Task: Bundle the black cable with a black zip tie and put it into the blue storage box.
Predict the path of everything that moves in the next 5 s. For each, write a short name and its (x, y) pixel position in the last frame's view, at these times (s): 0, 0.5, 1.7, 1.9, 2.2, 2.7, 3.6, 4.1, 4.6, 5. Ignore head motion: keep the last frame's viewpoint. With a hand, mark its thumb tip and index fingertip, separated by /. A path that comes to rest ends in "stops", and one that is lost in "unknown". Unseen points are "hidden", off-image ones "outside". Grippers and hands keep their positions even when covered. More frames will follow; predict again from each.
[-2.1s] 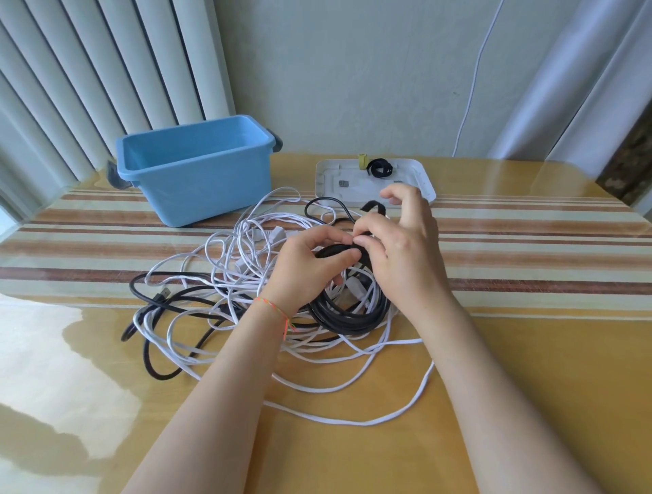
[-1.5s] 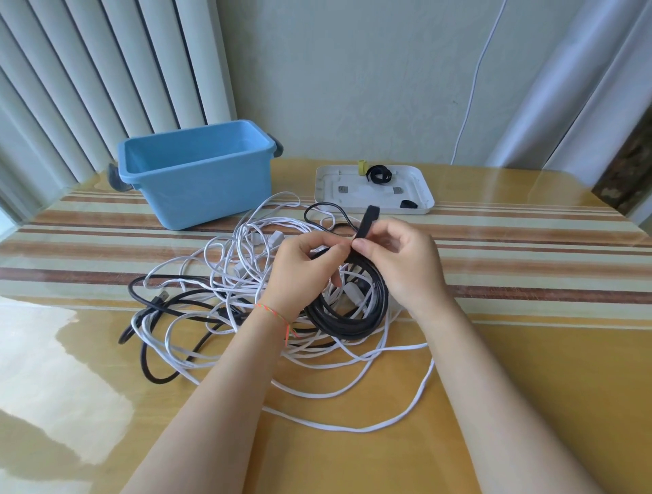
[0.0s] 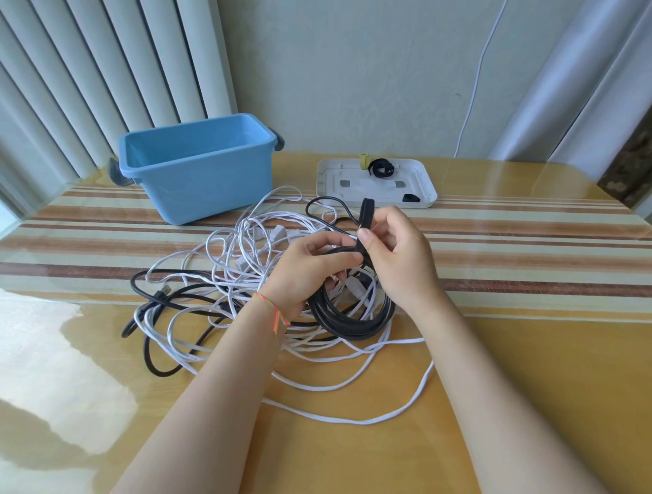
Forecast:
coiled black cable: (350, 297) (352, 295) (359, 295) (355, 284) (345, 283) (341, 283) (357, 295) (357, 298) (342, 230) (254, 113)
black tie strap: (366, 216) (369, 219) (372, 253) (357, 240) (345, 258) (347, 268) (361, 248) (369, 257) (358, 204) hidden
blue storage box: (201, 169) (201, 169) (201, 169) (201, 169) (201, 169) (201, 169) (201, 169) (201, 169) (201, 169) (195, 156)
left hand: (355, 260)/(354, 250) (363, 258)/(354, 250) (365, 263)/(359, 253) (354, 252)/(344, 245) (341, 248)/(336, 243) (339, 249)/(337, 234) (359, 262)/(349, 247) (362, 268)/(358, 251) (347, 210)/(344, 172) (197, 163)/(190, 139)
right hand: (361, 231)/(364, 230) (363, 233)/(366, 229) (369, 248)/(359, 265) (378, 224)/(370, 233) (363, 254)/(349, 230) (349, 254)/(345, 250) (361, 236)/(366, 233) (366, 238)/(364, 274) (352, 191)/(341, 205) (255, 119)/(254, 115)

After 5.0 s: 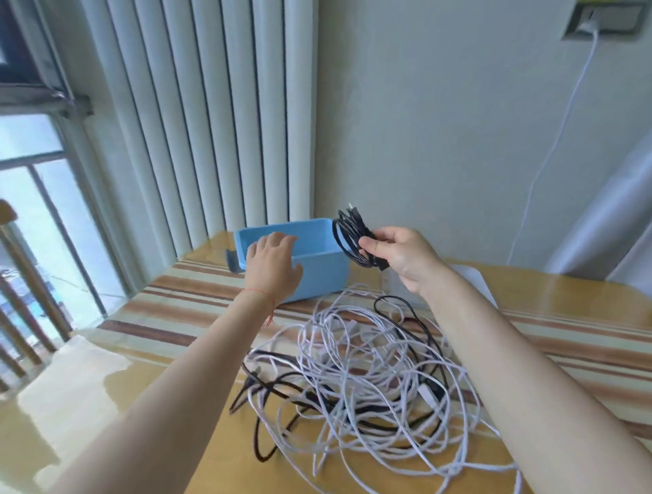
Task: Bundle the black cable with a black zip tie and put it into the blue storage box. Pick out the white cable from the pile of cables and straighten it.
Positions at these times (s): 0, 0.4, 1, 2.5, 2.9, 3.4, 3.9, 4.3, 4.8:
coiled black cable: (357, 238) (301, 233) (272, 256) hidden hidden hidden hidden hidden hidden
white cable with socket end: (397, 382) (397, 382) (397, 382) (397, 382) (400, 364) (412, 372) (419, 289) (432, 283) (443, 329)
left hand: (298, 264)/(294, 244) (292, 284)/(294, 278) (284, 269)/(281, 267) (402, 389)/(397, 384) (428, 371)/(417, 400) (419, 415)/(418, 411) (422, 336)/(407, 342) (414, 330)/(413, 346) (465, 370)/(453, 376)
right hand: (356, 242)/(356, 240) (303, 250)/(308, 243) (290, 253)/(301, 269) (469, 401)/(474, 401) (476, 376)/(468, 381) (469, 411)/(463, 399) (506, 308)/(515, 306) (541, 364)/(547, 354) (515, 348)/(522, 327)

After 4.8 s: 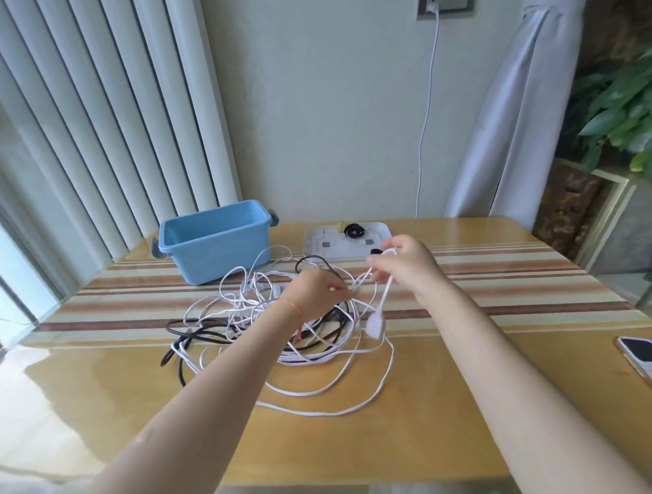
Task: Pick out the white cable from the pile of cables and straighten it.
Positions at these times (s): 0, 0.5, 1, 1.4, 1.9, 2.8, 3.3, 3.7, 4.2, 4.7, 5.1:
white cable with socket end: (363, 277) (326, 297) (335, 239) (319, 293) (334, 275) (326, 242) (299, 299) (316, 288) (330, 258) (315, 261) (325, 245)
left hand: (346, 288)/(341, 297) (315, 305)/(319, 305) (264, 239)/(261, 251) (316, 309)/(315, 297) (245, 258)/(240, 262) (217, 257)/(225, 264) (245, 254)/(248, 259) (297, 264)/(305, 246) (285, 258)/(280, 267) (294, 280)/(288, 282) (246, 254)/(233, 275)
right hand: (375, 263)/(384, 248) (318, 286)/(333, 299) (406, 232)/(403, 244) (325, 281)/(321, 284) (404, 259)/(396, 266) (396, 230)/(383, 238) (294, 304)/(295, 300) (297, 243)/(294, 254) (381, 240)/(372, 233) (321, 251)/(324, 271) (390, 218)/(378, 233)

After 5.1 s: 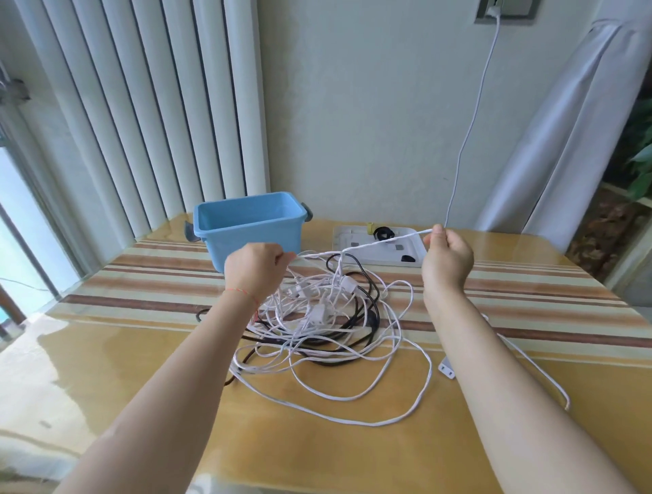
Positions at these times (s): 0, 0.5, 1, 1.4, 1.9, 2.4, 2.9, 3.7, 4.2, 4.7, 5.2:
white cable with socket end: (357, 247) (361, 241) (343, 292) (348, 254) (357, 261) (369, 232) (348, 287) (384, 280) (396, 288) (404, 266) (387, 287)
left hand: (287, 248)/(271, 268) (328, 273)/(326, 278) (344, 321)/(332, 309) (304, 267)/(315, 262) (327, 248)/(337, 240) (266, 245)/(269, 257) (302, 249)/(320, 250) (385, 265)/(379, 276) (388, 269)/(394, 260) (349, 292)/(346, 295) (351, 256)/(349, 270)
right hand: (441, 228)/(426, 242) (406, 264)/(401, 262) (358, 293)/(365, 297) (375, 219)/(392, 233) (368, 242)/(382, 251) (489, 209)/(487, 215) (380, 299)/(371, 288) (385, 248)/(382, 259) (393, 252)/(394, 265) (450, 225)/(454, 240) (435, 271)/(427, 268)

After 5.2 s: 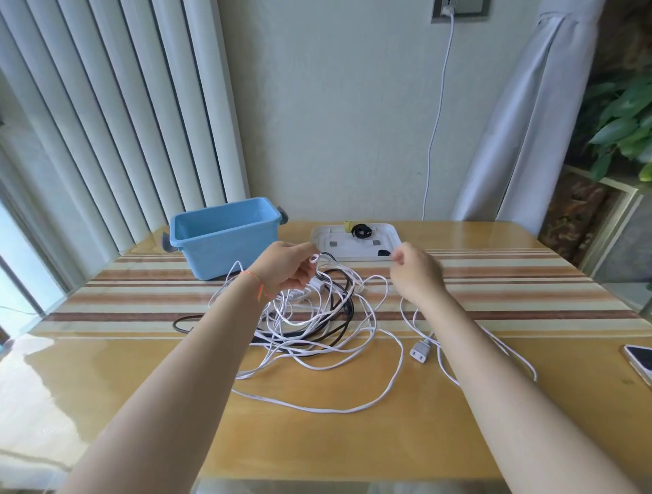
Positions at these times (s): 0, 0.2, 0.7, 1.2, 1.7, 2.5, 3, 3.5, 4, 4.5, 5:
white cable with socket end: (354, 280) (331, 258) (336, 256) (334, 254) (350, 257) (339, 242) (354, 265) (416, 326) (423, 335) (416, 276) (380, 266)
left hand: (317, 253)/(315, 267) (321, 237)/(317, 257) (306, 251)/(292, 256) (308, 226)/(314, 217) (349, 262)/(355, 266) (259, 244)/(259, 251) (299, 259)/(297, 236) (421, 354)/(407, 345) (411, 304)/(402, 294) (400, 298)/(393, 298) (350, 242)/(349, 258)
right hand: (400, 262)/(394, 260) (338, 265)/(347, 268) (377, 254)/(373, 261) (362, 277)/(348, 280) (365, 258)/(357, 269) (419, 232)/(413, 252) (387, 252)/(373, 255) (433, 307)/(419, 317) (452, 321)/(434, 322) (440, 266)/(446, 273) (385, 262)/(376, 244)

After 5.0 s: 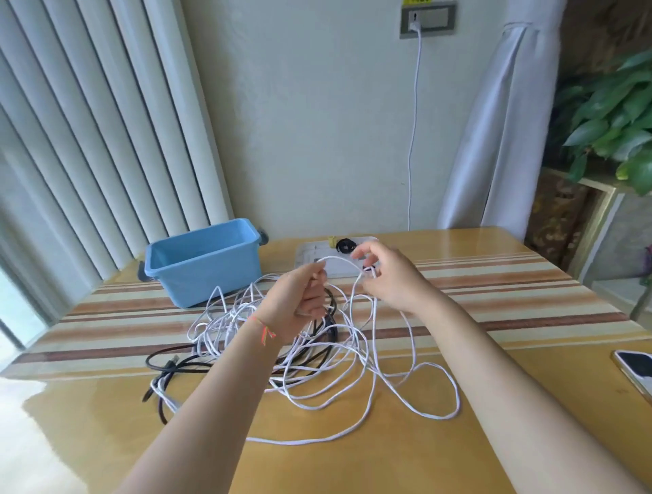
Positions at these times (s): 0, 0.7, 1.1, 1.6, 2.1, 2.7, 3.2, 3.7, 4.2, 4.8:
white cable with socket end: (357, 285) (336, 265) (341, 312) (357, 329) (322, 276) (316, 288) (333, 285) (337, 260) (330, 281) (338, 288)
left hand: (324, 263)/(322, 280) (285, 272)/(288, 273) (290, 293)/(286, 298) (340, 282)/(337, 288) (315, 284)/(316, 299) (260, 275)/(256, 286) (330, 259)/(329, 273) (311, 253)/(301, 268) (299, 241)/(304, 252) (343, 261)/(332, 285)
right hand: (363, 280)/(352, 262) (350, 274)/(348, 289) (363, 305)/(355, 312) (387, 337)/(389, 346) (333, 264)/(362, 274) (356, 295)/(360, 299) (318, 271)/(340, 279) (356, 265)/(353, 262) (350, 279)/(347, 283) (333, 278)/(350, 276)

